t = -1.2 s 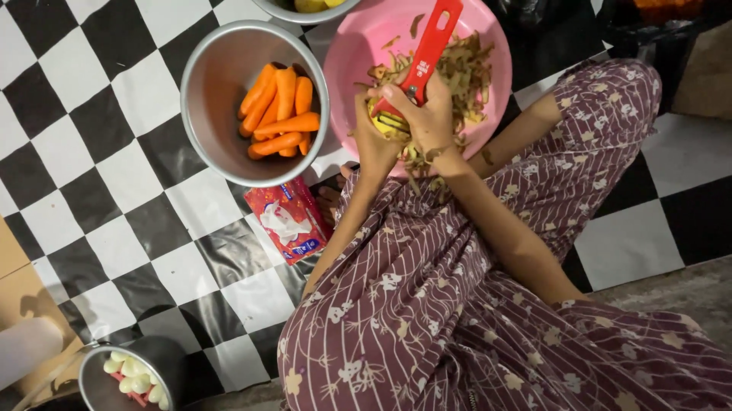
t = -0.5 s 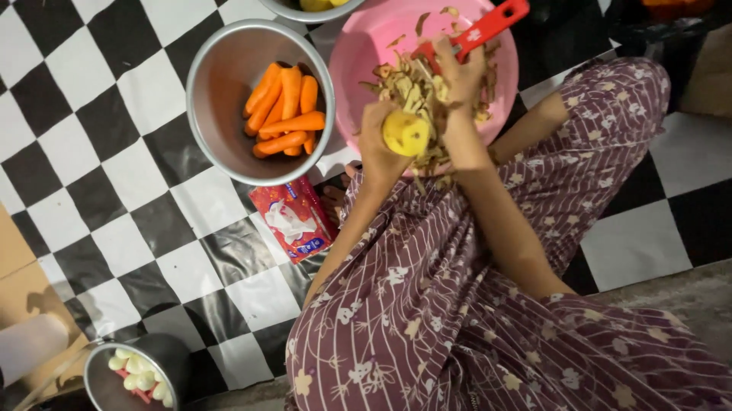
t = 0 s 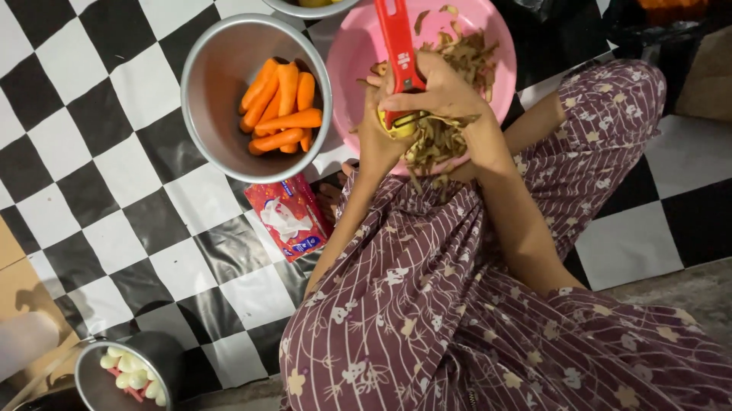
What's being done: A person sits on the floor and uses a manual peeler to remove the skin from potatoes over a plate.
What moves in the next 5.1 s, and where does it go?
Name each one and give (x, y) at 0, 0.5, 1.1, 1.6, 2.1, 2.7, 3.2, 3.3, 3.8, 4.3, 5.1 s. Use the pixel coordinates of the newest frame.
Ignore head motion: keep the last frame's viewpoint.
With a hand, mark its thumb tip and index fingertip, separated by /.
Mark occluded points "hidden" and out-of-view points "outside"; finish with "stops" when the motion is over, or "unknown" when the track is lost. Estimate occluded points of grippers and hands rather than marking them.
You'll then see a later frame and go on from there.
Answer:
red vegetable peeler: (401, 55) (411, 39) (476, 26) (391, 53) (422, 44) (464, 27) (417, 43) (422, 40) (467, 35) (435, 48) (435, 57)
yellow potato: (399, 121) (388, 115) (387, 113) (389, 122) (380, 116) (390, 113) (398, 113) (394, 113) (402, 110) (390, 104) (388, 106)
left hand: (417, 136)/(381, 80) (412, 125)/(380, 89) (409, 114)/(377, 89) (412, 131)/(376, 80) (404, 122)/(369, 95) (402, 111)/(377, 91) (387, 128)/(367, 84) (391, 115)/(367, 87) (373, 104)/(378, 87) (376, 96)/(369, 81) (378, 101)/(369, 87)
right hand: (388, 109)/(390, 90) (378, 63)/(387, 44) (443, 31)/(459, 20) (367, 95)/(381, 82) (380, 64)/(395, 57) (439, 37)/(442, 24) (385, 73)/(394, 62) (386, 62)/(400, 53) (433, 41)/(444, 41) (392, 60)/(405, 53) (387, 75)/(396, 68)

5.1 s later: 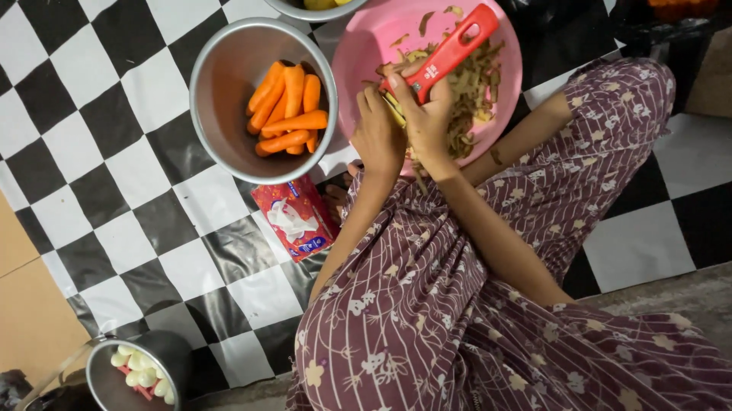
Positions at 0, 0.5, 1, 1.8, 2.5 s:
red vegetable peeler: (440, 63) (478, 73) (482, 76) (495, 81) (506, 87)
yellow potato: (393, 111) (400, 106) (388, 105) (390, 110) (351, 30)
left hand: (384, 105)/(374, 91) (407, 115)/(379, 91) (419, 110)/(376, 97) (408, 116)/(400, 97) (332, 10)/(361, 16)
right hand: (392, 80)/(402, 73) (453, 62)/(475, 61) (454, 78)/(458, 68) (463, 85)/(468, 82) (481, 86)/(486, 83)

